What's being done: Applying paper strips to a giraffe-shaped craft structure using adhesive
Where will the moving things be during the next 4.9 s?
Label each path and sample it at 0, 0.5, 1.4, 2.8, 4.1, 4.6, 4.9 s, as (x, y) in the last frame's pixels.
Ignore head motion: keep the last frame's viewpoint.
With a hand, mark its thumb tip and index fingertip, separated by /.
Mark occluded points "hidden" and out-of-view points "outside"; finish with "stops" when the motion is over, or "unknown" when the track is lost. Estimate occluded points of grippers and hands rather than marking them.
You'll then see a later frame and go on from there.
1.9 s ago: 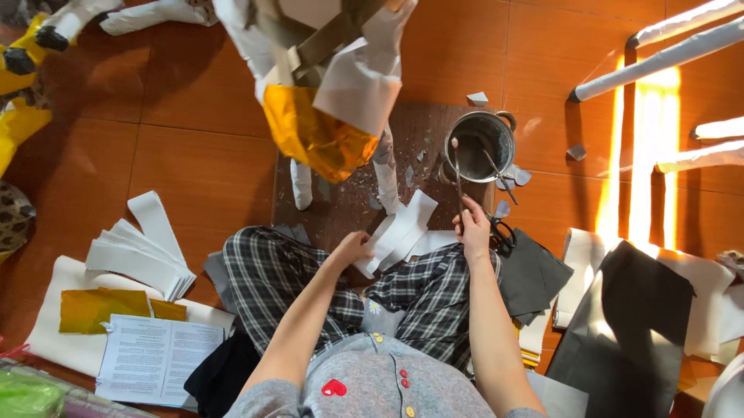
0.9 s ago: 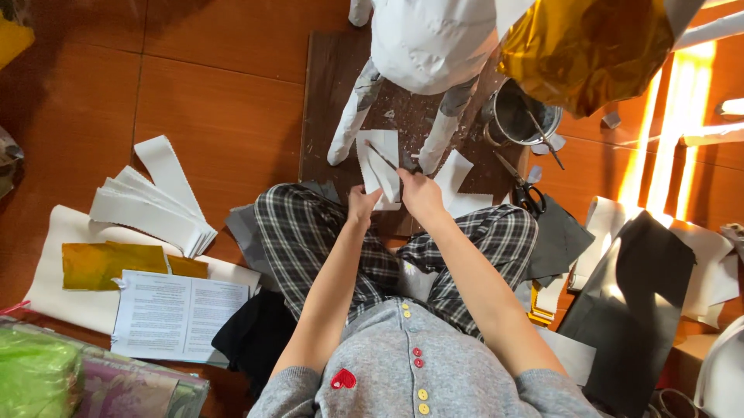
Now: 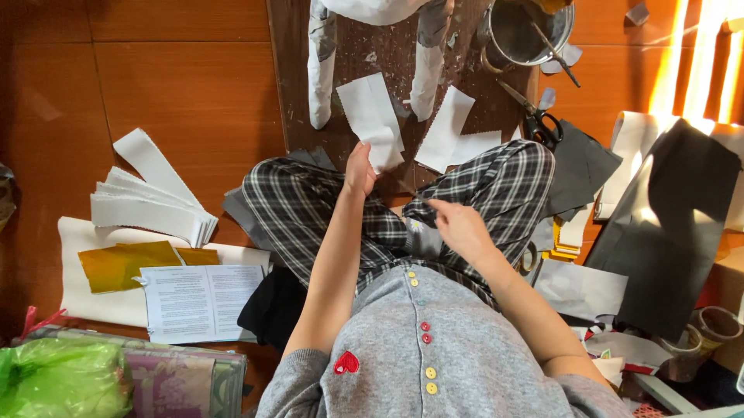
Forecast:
thin glue brush: (386, 118) (392, 121) (389, 101) (540, 74) stops
white paper strip: (371, 118) (374, 124) (374, 125) (389, 137) (398, 153) (402, 165) (413, 170)
left hand: (369, 141)/(362, 138) (379, 147)/(374, 143) (376, 151)/(368, 150) (386, 155)/(391, 150) (383, 145)/(393, 144) (381, 152)/(395, 157) (373, 162)/(387, 163)
right hand: (440, 217)/(428, 203) (420, 157)/(408, 136) (408, 130)/(399, 122) (503, 114)/(496, 108) (420, 176)/(419, 152) (423, 168)/(423, 162) (449, 153)/(447, 147)

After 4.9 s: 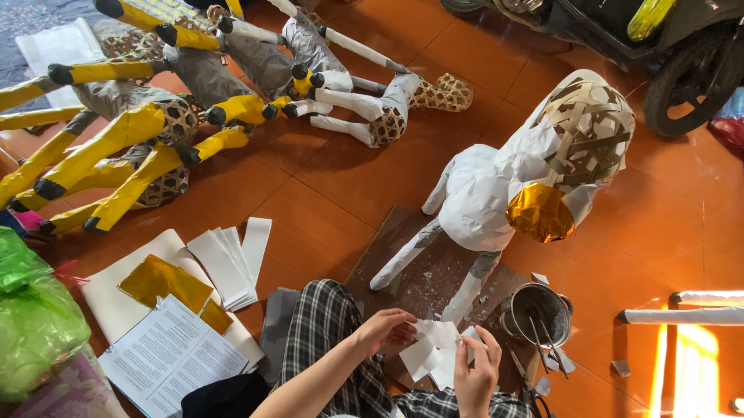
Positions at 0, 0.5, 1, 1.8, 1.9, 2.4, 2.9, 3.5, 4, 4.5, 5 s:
white paper strip: (432, 340) (436, 340) (431, 340) (448, 341) (448, 341) (447, 337) (444, 328) (440, 329) (442, 324) stops
left hand: (410, 316)/(418, 323) (403, 311)/(410, 317) (414, 339)/(419, 319) (403, 338)/(404, 333) (401, 337)/(403, 332) (401, 329)/(402, 329) (398, 316)/(398, 316) (394, 313)/(394, 313) (393, 308)/(396, 309) (391, 306)/(392, 305) (389, 306)/(389, 307)
right hand: (462, 343)/(462, 340) (460, 345)/(457, 341) (458, 345)/(456, 341) (497, 345)/(491, 341) stops

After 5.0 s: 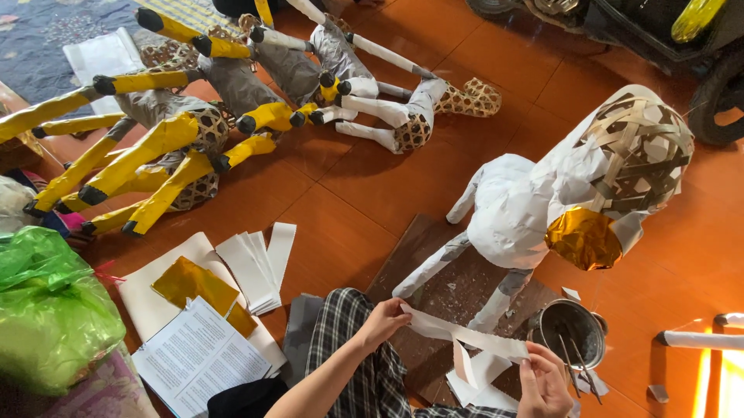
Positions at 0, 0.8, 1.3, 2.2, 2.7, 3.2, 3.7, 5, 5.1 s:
white paper strip: (465, 334) (468, 330) (463, 329) (477, 325) (560, 309) (585, 302) (467, 343) (484, 364) (490, 352)
left hand: (413, 315)/(413, 315) (408, 302)/(409, 304) (406, 307)/(406, 305) (414, 292)/(418, 291) (457, 261)/(457, 245) (481, 262)/(480, 242) (457, 337)/(470, 321) (502, 354)/(505, 349) (499, 335)/(503, 330)
right hand: (524, 358)/(521, 357) (531, 360)/(530, 355) (528, 357)/(530, 354) (551, 360)/(551, 364) (659, 363)/(666, 370) (686, 357)/(695, 375) (535, 382)/(545, 356) (466, 376)/(461, 357) (477, 372)/(471, 356)

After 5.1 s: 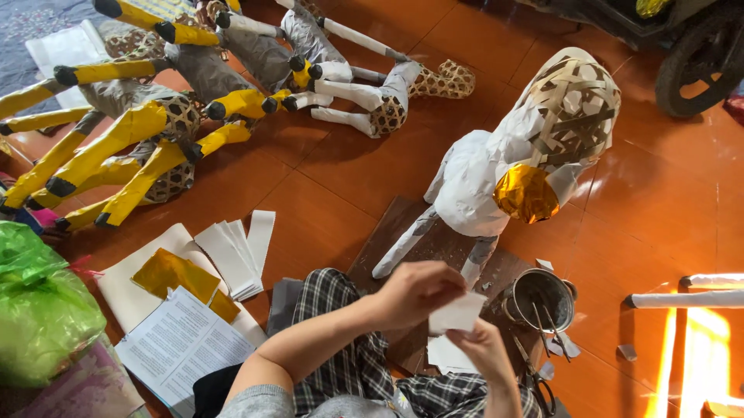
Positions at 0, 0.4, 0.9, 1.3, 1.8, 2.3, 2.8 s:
white paper strip: (457, 313) (485, 272) (561, 184) (610, 40) (578, 62) (572, 57) (603, 79)
left hand: (459, 292)/(461, 287) (428, 242)/(431, 237) (442, 153)/(439, 149) (493, 17)/outside (483, 97)/(508, 88) (467, 66)/(483, 42) (502, 84)/(513, 83)
right hand: (449, 336)/(444, 322) (542, 312)/(539, 299) (666, 221)/(658, 223) (721, 53)/(728, 57) (623, 122)/(607, 123) (644, 104)/(623, 98) (644, 118)/(629, 115)

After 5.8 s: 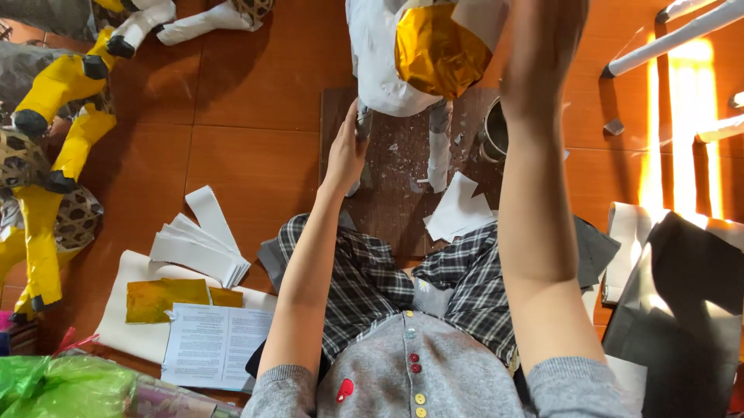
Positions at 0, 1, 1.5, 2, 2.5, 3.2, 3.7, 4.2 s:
white paper strip: hidden hidden hidden hidden (176, 249) (169, 251) (118, 250) (347, 242)
white paper giraffe with gold foil muzzle: (401, 58) (380, 19) stops
left hand: (364, 138)/(354, 101) (365, 208)/(349, 187) (244, 239)/(246, 233) (231, 264)/(223, 262) (237, 263)/(223, 263) (206, 273)/(203, 270) (116, 258)/(118, 257) (362, 279)/(359, 284)

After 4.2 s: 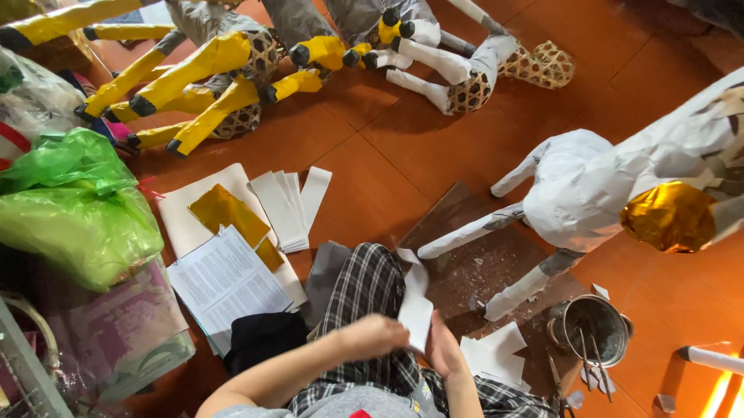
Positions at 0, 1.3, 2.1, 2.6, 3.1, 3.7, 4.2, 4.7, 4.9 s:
white paper strip: (415, 304) (437, 341) (417, 327) (413, 323) (420, 339) (418, 344) (409, 326) (399, 315) (401, 310)
left hand: (407, 342)/(400, 344) (440, 335)/(446, 357) (412, 279)/(428, 306) (412, 279)/(428, 309) (430, 303)/(439, 333) (439, 325)/(444, 338) (409, 275)/(424, 271) (391, 253)/(404, 255) (402, 263)/(412, 256)
right hand: (436, 313)/(419, 308) (501, 328)/(462, 302) (434, 353)/(423, 333) (465, 327)/(452, 316) (457, 315)/(448, 313) (449, 315)/(446, 320) (409, 335)/(405, 332) (411, 342)/(403, 337) (410, 335)/(404, 333)

